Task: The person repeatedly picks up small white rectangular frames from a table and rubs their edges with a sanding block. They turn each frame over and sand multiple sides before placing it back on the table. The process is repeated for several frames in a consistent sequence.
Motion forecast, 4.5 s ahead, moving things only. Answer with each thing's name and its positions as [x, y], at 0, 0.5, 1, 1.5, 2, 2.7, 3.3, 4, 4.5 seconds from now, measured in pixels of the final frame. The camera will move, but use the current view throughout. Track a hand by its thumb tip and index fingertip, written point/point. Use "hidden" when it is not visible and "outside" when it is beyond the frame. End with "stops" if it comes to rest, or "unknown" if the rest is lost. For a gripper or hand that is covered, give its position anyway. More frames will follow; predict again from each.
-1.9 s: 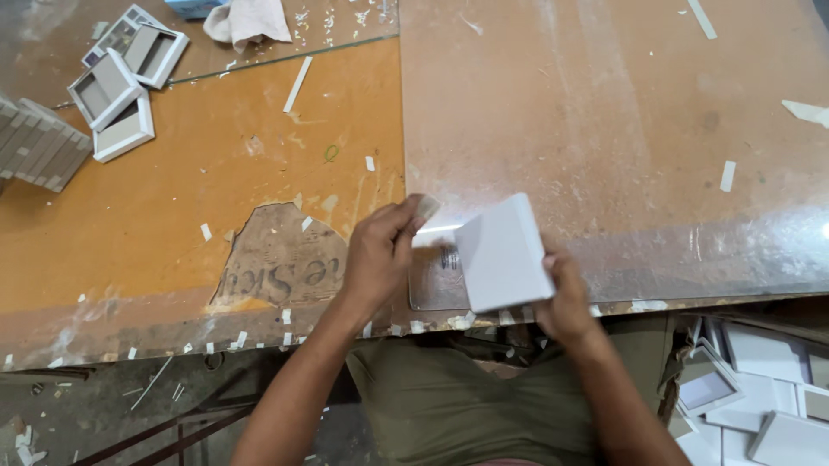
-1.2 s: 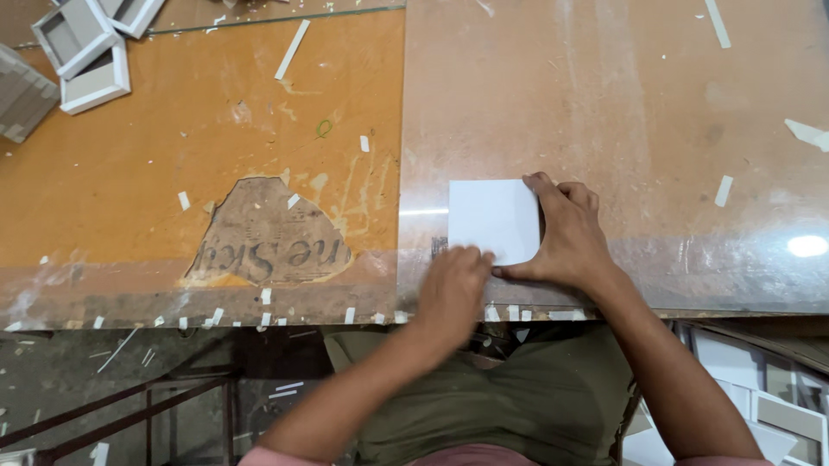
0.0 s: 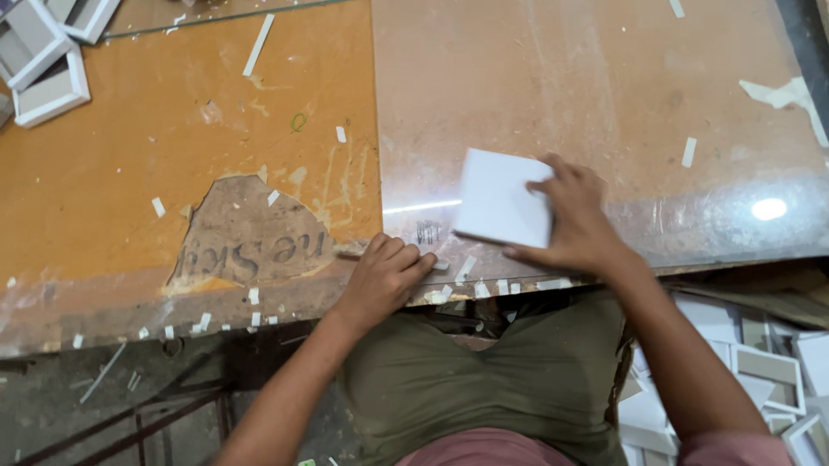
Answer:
small white box frame with grey insert: hidden hidden outside [472, 265] [439, 258] [428, 233] [452, 234] [453, 270] [449, 224]
narrow sanding block: [391, 258] [388, 267] [394, 261] hidden hidden [455, 272] [423, 221] [384, 218] [449, 270]
left hand: [426, 276]/[436, 259] [418, 287]/[430, 260] [419, 279]/[429, 251] [426, 238]/[427, 202] [426, 275]/[443, 241] [443, 281]/[458, 250] [415, 227]/[427, 200] [413, 210]/[422, 183] [444, 279]/[454, 245]
right hand: [517, 263]/[535, 191] [724, 234]/[786, 192] outside [502, 291]/[472, 247] [467, 298]/[445, 255] [461, 279]/[452, 273] [447, 300]/[456, 250] [454, 319]/[450, 276] [443, 286]/[442, 269]

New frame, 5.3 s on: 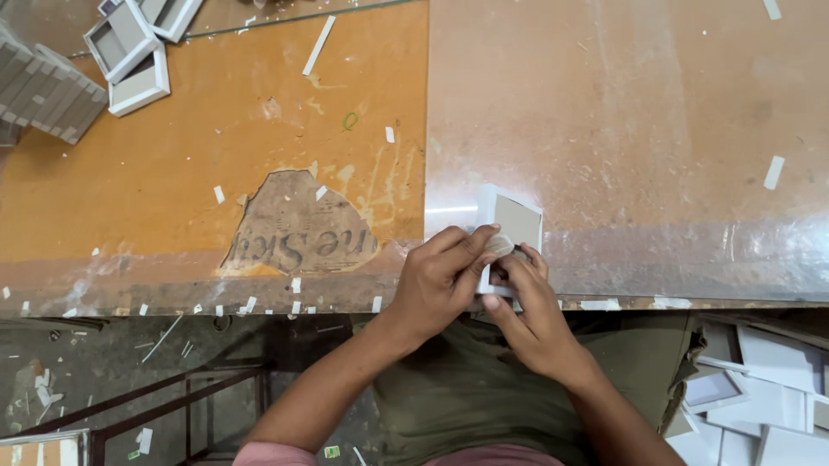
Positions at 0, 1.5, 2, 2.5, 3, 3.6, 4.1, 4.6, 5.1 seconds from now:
small white box frame with grey insert: [510, 241] [519, 228] [548, 247] [528, 239] [551, 228] [556, 222] [543, 239] [548, 237] [532, 241]
narrow sanding block: [490, 247] [469, 290] [455, 198] [428, 248] [470, 173] [449, 256] [451, 200] [443, 273] [480, 351]
left hand: [491, 260]/[497, 229] [463, 293]/[484, 273] [492, 210]/[507, 192] [464, 257]/[483, 241] [513, 180]/[525, 160] [470, 257]/[494, 241] [480, 204]/[499, 183] [469, 266]/[489, 252] [506, 347]/[519, 321]
right hand: [490, 296]/[489, 268] [487, 299]/[500, 264] [528, 299]/[546, 274] [552, 297]/[549, 274] [519, 272]/[539, 219] [517, 267]/[541, 215] [513, 286]/[519, 233] [516, 275]/[524, 228] [534, 236]/[530, 204]

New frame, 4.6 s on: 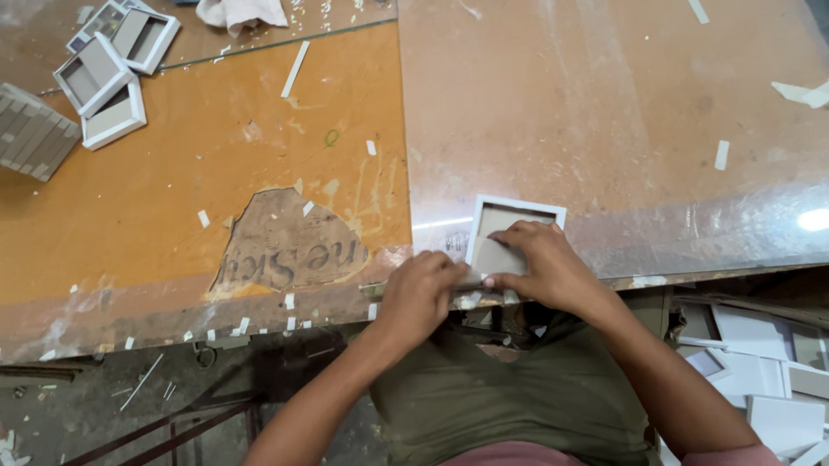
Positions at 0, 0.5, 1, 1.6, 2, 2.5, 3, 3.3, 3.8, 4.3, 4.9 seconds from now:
small white box frame with grey insert: [517, 243] [503, 249] [568, 205] [563, 218] [557, 215] [570, 208] [567, 208] [563, 207] [549, 214] [825, 340] hidden
narrow sanding block: [422, 285] [464, 358] [484, 239] [493, 193] [491, 255] [500, 214] [494, 255] [532, 218] [495, 259] [450, 263] [444, 258]
left hand: [447, 276]/[465, 261] [488, 351]/[498, 324] [472, 253]/[481, 218] [542, 193]/[553, 174] [528, 255]/[545, 225] [552, 192]/[555, 166] [537, 225]/[540, 195] [588, 193]/[589, 171] [531, 281]/[551, 265] [485, 274]/[500, 251] [475, 247]/[463, 228]
right hand: [491, 281]/[495, 237] [504, 242]/[498, 214] [594, 228]/[639, 178] [564, 268]/[611, 180] [564, 265]/[606, 182] [567, 255]/[616, 172] [567, 257]/[616, 172] [567, 254]/[642, 160] [564, 275]/[584, 189] [748, 342]/outside [505, 25]/outside

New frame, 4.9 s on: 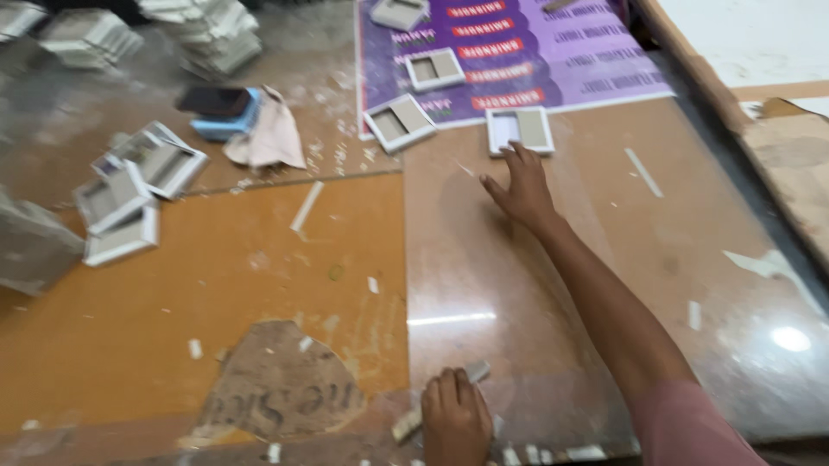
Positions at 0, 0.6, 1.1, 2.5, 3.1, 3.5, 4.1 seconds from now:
small white box frame with lavender and grey inside: [519, 131] [491, 286] [518, 362] [517, 395] [528, 388] [525, 399] [506, 386]
narrow sanding block: [442, 401] [428, 406] [427, 363] outside [444, 373] [450, 358] [444, 421]
left hand: [472, 390]/[460, 370] [449, 378]/[445, 371] [449, 342]/[455, 323] outside/[493, 449] [464, 365]/[468, 348] [477, 351]/[481, 339] [450, 427]/[462, 408]
right hand: [493, 187]/[512, 158] [468, 337]/[470, 304] [497, 422]/[493, 383] [516, 465]/[534, 427] [499, 439]/[505, 418] [518, 454]/[514, 437] [544, 433]/[522, 405]

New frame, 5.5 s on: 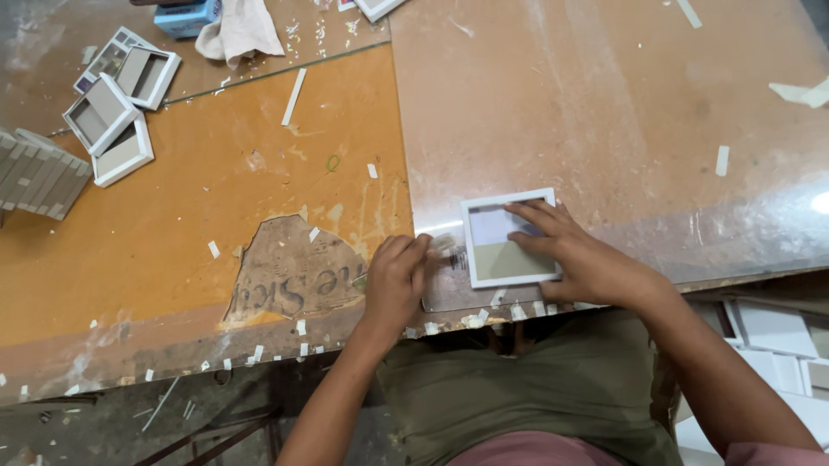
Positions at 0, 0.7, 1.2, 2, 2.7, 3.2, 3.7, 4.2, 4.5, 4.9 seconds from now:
small white box frame with lavender and grey inside: [512, 238] [508, 253] [505, 257] [496, 265] [510, 271] [481, 269] [478, 257] [472, 247] [448, 246] [454, 242]
narrow sanding block: [407, 260] [454, 266] [424, 260] [486, 339] [425, 282] [429, 242] [446, 255] [463, 268] [481, 283] [412, 245]
left hand: [421, 258]/[427, 238] [454, 263]/[455, 250] [441, 245]/[444, 231] [478, 347]/[486, 326] [457, 295]/[472, 283] [426, 247]/[425, 227] [454, 285]/[467, 253] [458, 278]/[463, 250] [465, 294]/[478, 263] [405, 252]/[407, 225]
right hand: [544, 294]/[508, 242] [538, 229]/[517, 200] [501, 332]/[490, 287] [498, 345]/[492, 289] [505, 324]/[510, 301] [499, 293]/[482, 253] [502, 304]/[485, 270] [488, 297]/[472, 267] [493, 286]/[471, 254] [478, 307]/[465, 274]

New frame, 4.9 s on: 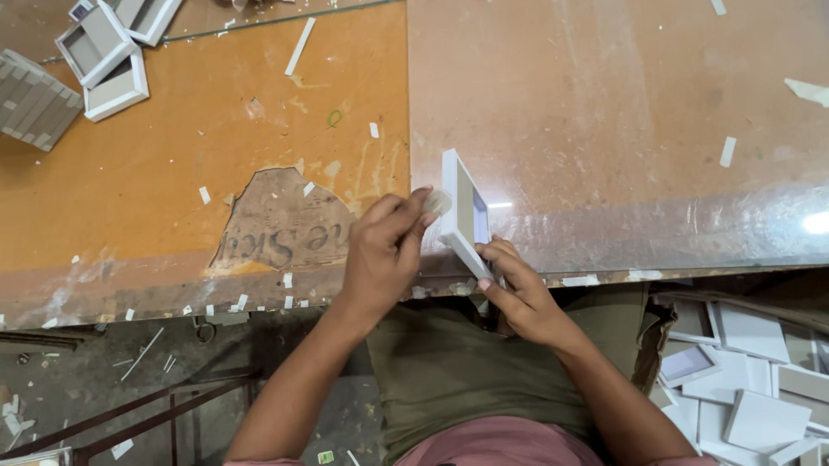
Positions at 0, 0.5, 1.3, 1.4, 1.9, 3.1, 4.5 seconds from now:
small white box frame with lavender and grey inside: [465, 216] [460, 238] [481, 270] [480, 276] [465, 272] [507, 219] [517, 199]
narrow sanding block: [426, 210] [446, 229] [481, 261] [445, 224] hidden hidden [426, 237]
left hand: [418, 216]/[423, 188] [439, 250]/[458, 218] [463, 273]/[488, 241] [447, 236]/[463, 206] [442, 242]/[462, 217] [500, 258]/[512, 234] [448, 232]/[450, 213]
right hand: [482, 282]/[471, 250] [489, 274]/[470, 238] [466, 345]/[463, 250] [464, 342]/[459, 258] [474, 302]/[473, 281] [517, 267]/[533, 209] [523, 244]/[548, 205]

